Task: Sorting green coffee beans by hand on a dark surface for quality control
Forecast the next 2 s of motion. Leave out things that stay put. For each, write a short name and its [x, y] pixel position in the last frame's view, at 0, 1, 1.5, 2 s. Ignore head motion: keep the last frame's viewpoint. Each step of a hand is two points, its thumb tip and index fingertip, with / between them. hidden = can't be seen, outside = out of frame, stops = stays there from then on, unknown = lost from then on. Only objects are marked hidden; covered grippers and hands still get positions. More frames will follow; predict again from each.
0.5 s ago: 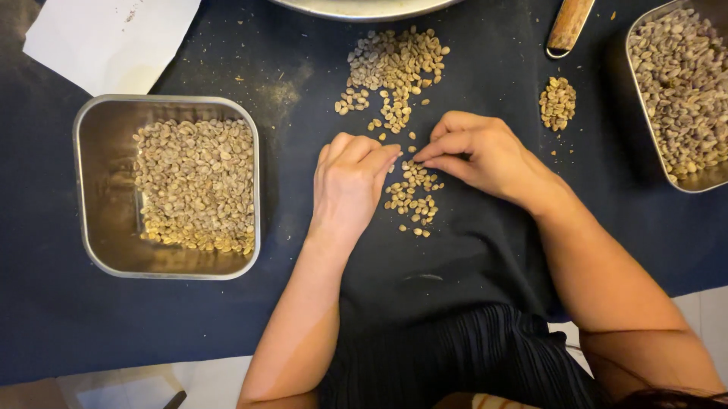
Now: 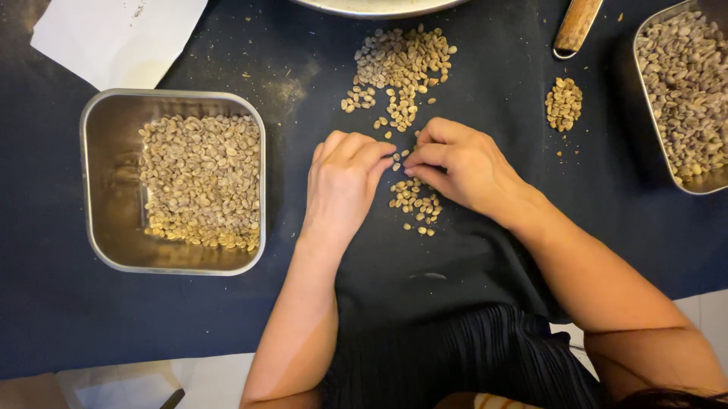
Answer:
pale green coffee bean: [405, 153] [424, 158] [432, 167] [432, 167]
pale green coffee bean: [396, 157] [408, 164] [417, 158] [405, 161]
left hand: [392, 161]/[393, 154] [404, 170]/[404, 163] [411, 170]/[415, 165] [391, 177]/[391, 159]
right hand: [411, 170]/[413, 166] [430, 174]/[429, 171] [448, 143]/[438, 135] [438, 170]/[429, 160]

